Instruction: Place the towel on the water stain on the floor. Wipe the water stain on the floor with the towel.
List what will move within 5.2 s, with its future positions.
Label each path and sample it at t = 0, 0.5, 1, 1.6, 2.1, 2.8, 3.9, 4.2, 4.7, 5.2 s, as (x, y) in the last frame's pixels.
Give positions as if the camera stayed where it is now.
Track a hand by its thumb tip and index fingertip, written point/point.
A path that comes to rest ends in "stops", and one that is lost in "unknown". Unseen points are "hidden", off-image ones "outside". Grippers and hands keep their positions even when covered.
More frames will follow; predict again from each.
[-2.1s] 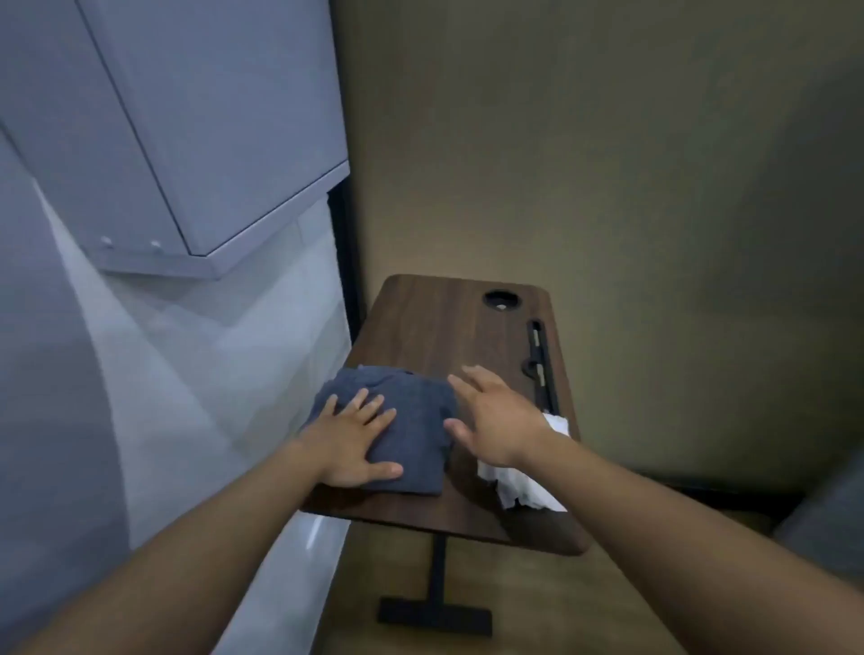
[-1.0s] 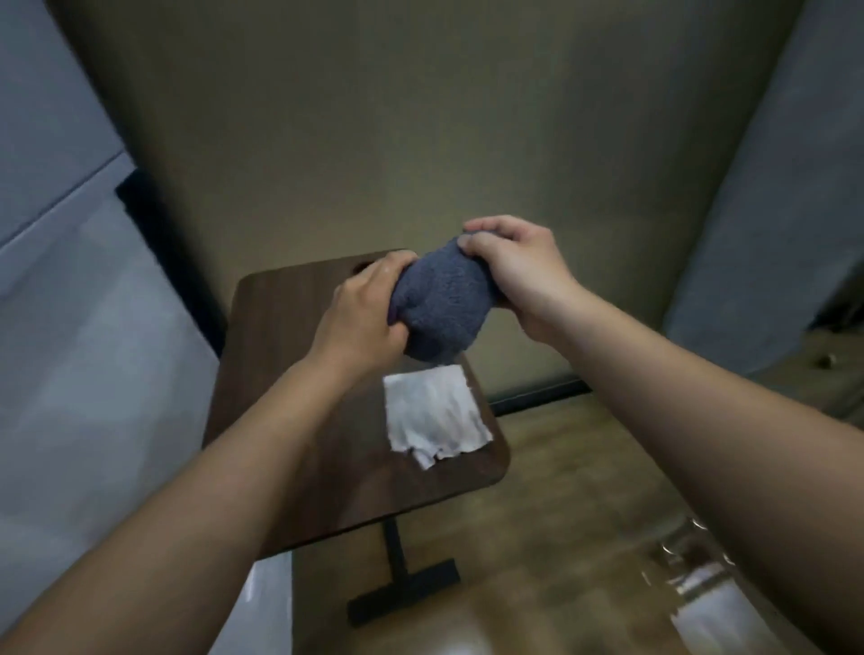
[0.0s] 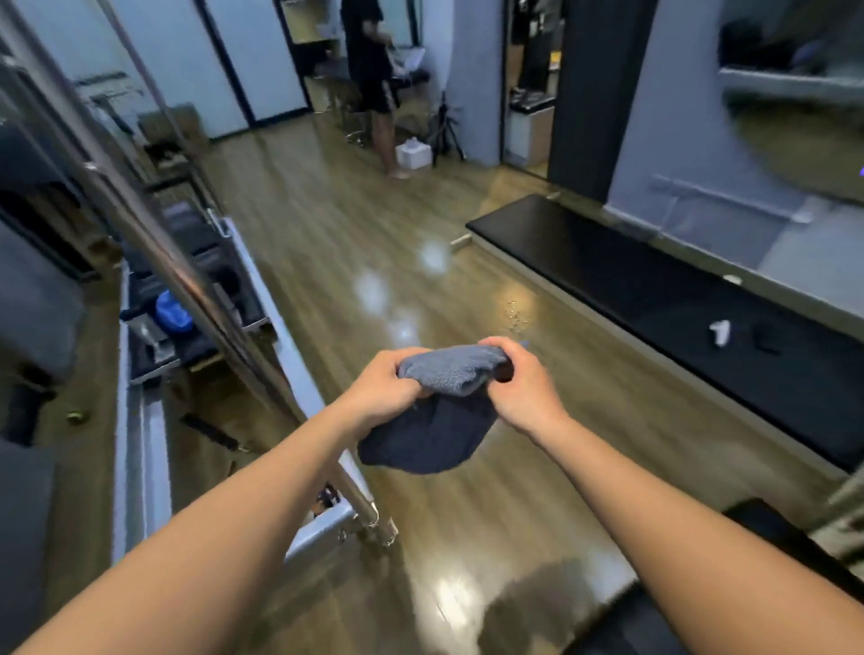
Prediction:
blue-gray towel: (437, 404) (539, 311) (540, 243) (586, 225) (570, 231) (542, 302) (511, 310) (489, 282) (463, 297) (448, 289)
left hand: (432, 388)/(448, 372) (537, 296)/(536, 296) (542, 231)/(543, 230) (559, 240)/(560, 234) (552, 244)/(549, 241) (528, 311)/(523, 309) (489, 313)/(489, 310) (465, 282)/(462, 279) (470, 294)/(459, 290) (457, 287)/(444, 284)
right hand: (490, 385)/(473, 353) (574, 308)/(565, 305) (553, 243)/(550, 235) (606, 215)/(595, 212) (582, 224)/(573, 222) (549, 295)/(545, 293) (513, 305)/(515, 302) (489, 277)/(487, 276) stops

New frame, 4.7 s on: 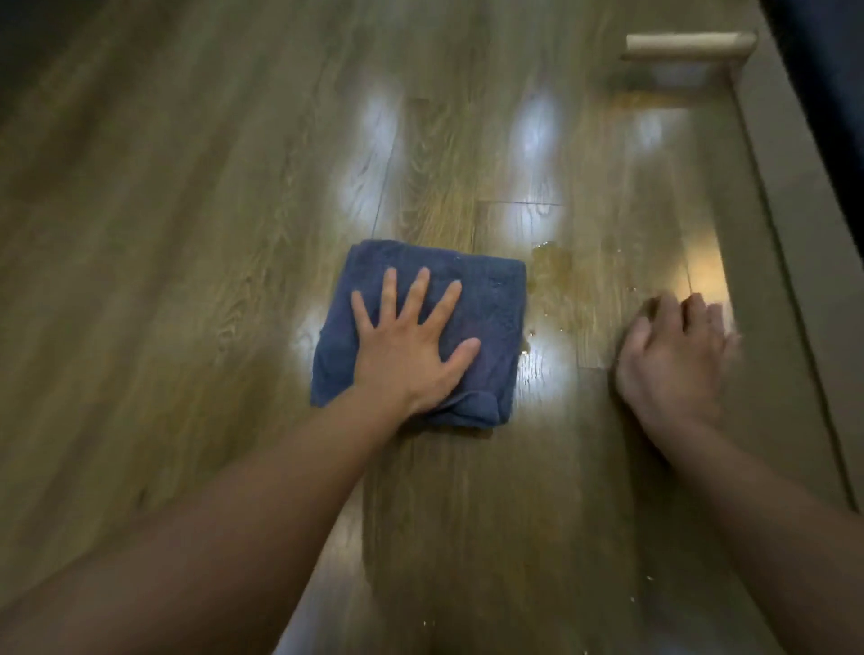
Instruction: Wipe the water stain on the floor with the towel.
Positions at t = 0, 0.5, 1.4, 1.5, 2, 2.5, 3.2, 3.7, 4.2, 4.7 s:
blue-gray towel: (423, 334) (428, 246) (440, 164) (432, 211) (458, 219) (484, 138) (538, 172) (552, 302) (599, 132) (601, 189)
left hand: (474, 335)/(455, 277) (477, 250)/(450, 203) (477, 171)/(459, 136) (475, 225)/(458, 183) (515, 232)/(490, 183) (530, 140)/(502, 124) (600, 177)/(565, 135) (601, 327)/(597, 269) (652, 139)/(624, 105) (657, 202)/(639, 156)
right hand: (647, 323)/(668, 298) (634, 326)/(665, 310) (637, 324)/(664, 301) (638, 326)/(665, 302) (700, 228)/(700, 211) (704, 227)/(703, 211) (701, 231)/(703, 207) (702, 234)/(702, 213) (706, 234)/(698, 215) (709, 233)/(705, 212)

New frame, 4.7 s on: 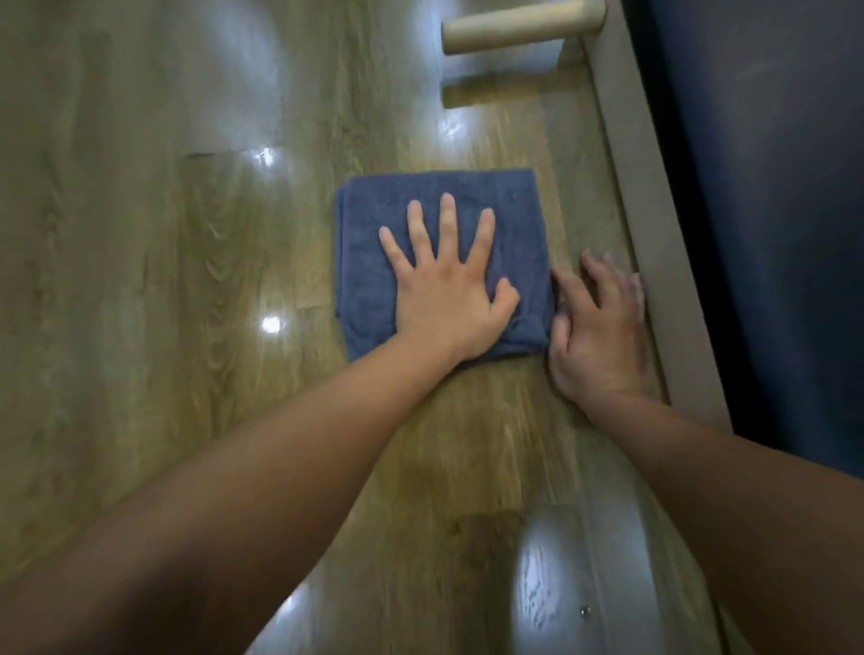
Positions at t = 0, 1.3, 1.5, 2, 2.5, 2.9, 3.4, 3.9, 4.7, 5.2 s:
blue-gray towel: (443, 265) (359, 310) (335, 163) (263, 242) (313, 274) (359, 178) (470, 135) (509, 136) (492, 197) (494, 182)
left hand: (506, 279)/(481, 212) (406, 332)/(375, 269) (383, 170)/(347, 119) (265, 244)/(252, 186) (371, 296)/(339, 232) (424, 213)/(392, 153) (544, 161)/(509, 106) (589, 154)/(563, 96) (258, 334)/(245, 278) (232, 359)/(215, 303)
right hand: (566, 313)/(565, 272) (560, 314)/(571, 274) (563, 314)/(573, 273) (562, 312)/(574, 271) (560, 311)/(575, 273) (559, 310)/(571, 272) (560, 311)/(568, 271) (562, 314)/(569, 278) (558, 315)/(570, 289) (419, 205)/(473, 131)

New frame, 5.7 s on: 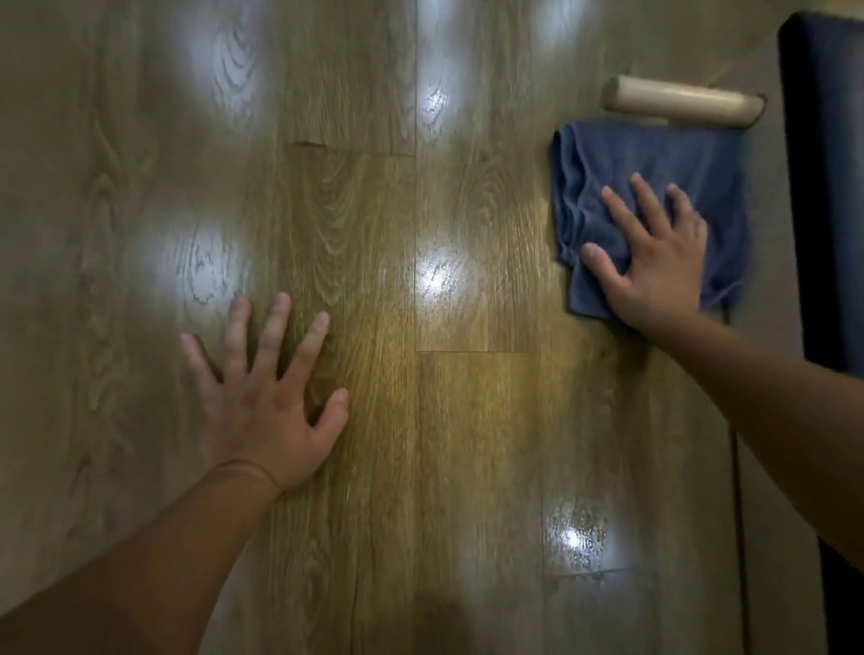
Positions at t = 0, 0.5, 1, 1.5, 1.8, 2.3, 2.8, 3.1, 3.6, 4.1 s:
blue-gray towel: (651, 220) (547, 162) (459, 181) (448, 234) (441, 269) (426, 165) (448, 171) (442, 345) (452, 329) (449, 208)
left hand: (341, 393)/(315, 322) (343, 390)/(321, 314) (342, 394)/(321, 319) (342, 391)/(319, 312) (341, 386)/(320, 316) (340, 388)/(320, 315) (339, 391)/(310, 328) (336, 386)/(302, 319) (327, 380)/(305, 321) (317, 376)/(307, 325)
right hand: (587, 245)/(605, 193) (456, 163)/(472, 117) (365, 171)/(374, 115) (376, 278)/(365, 212) (360, 299)/(370, 237) (340, 186)/(355, 126) (356, 179)/(383, 114) (360, 369)/(379, 311) (365, 342)/(390, 284) (358, 207)/(391, 153)

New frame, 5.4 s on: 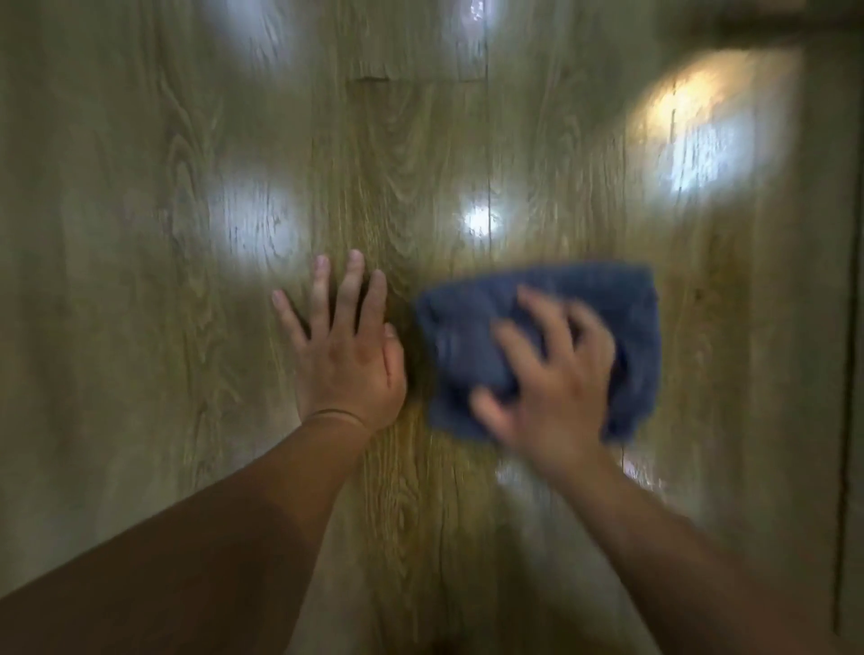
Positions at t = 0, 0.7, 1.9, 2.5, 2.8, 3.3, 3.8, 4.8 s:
blue-gray towel: (540, 351) (633, 396) (696, 337) (523, 240) (503, 500) (532, 404) (660, 396) (778, 238)
left hand: (387, 327)/(373, 273) (390, 328)/(376, 278) (386, 326)/(368, 272) (390, 326)/(370, 268) (387, 320)/(372, 272) (387, 315)/(375, 272) (462, 361)/(465, 314) (552, 414)/(555, 368)
right hand: (478, 373)/(503, 320) (574, 438)/(584, 381) (628, 368)/(641, 308) (465, 288)/(468, 225) (428, 532)/(449, 475) (468, 429)/(485, 381) (595, 408)/(631, 356) (732, 241)/(763, 190)

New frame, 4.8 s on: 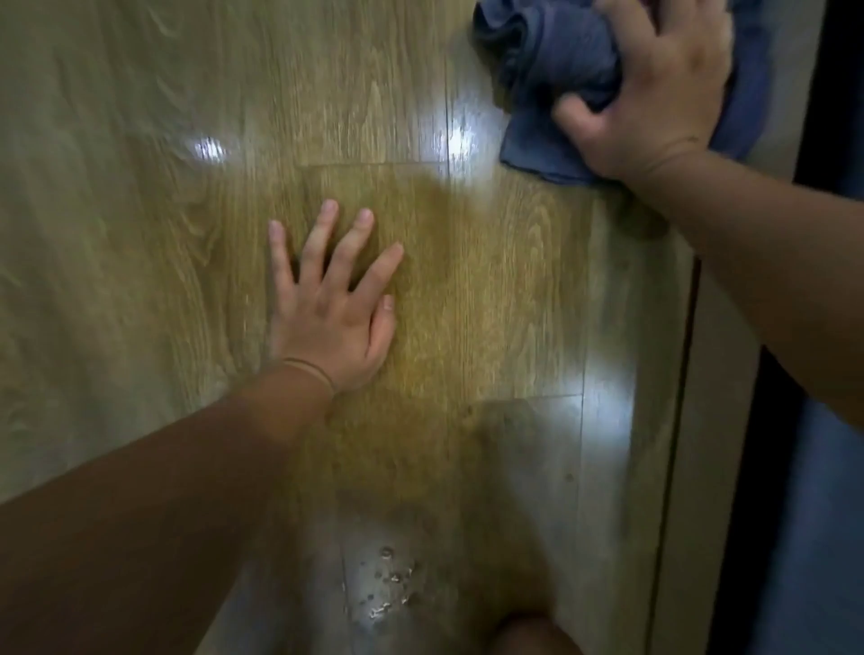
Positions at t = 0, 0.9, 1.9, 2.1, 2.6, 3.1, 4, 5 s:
blue-gray towel: (624, 74) (600, 369) (407, 488) (376, 367) (356, 440) (342, 436) (486, 485) (598, 380)
left hand: (386, 295)/(388, 245) (389, 292)/(390, 238) (270, 505)/(246, 378) (285, 493)/(239, 376) (352, 485)/(320, 374) (317, 475)/(298, 423) (492, 538)/(501, 479) (564, 414)/(580, 368)
right hand: (570, 79)/(611, 11) (552, 371)/(579, 323) (346, 512)/(338, 442) (297, 372)/(326, 304) (352, 481)/(343, 367) (367, 448)/(346, 393) (514, 523)/(527, 471) (601, 427)/(636, 372)

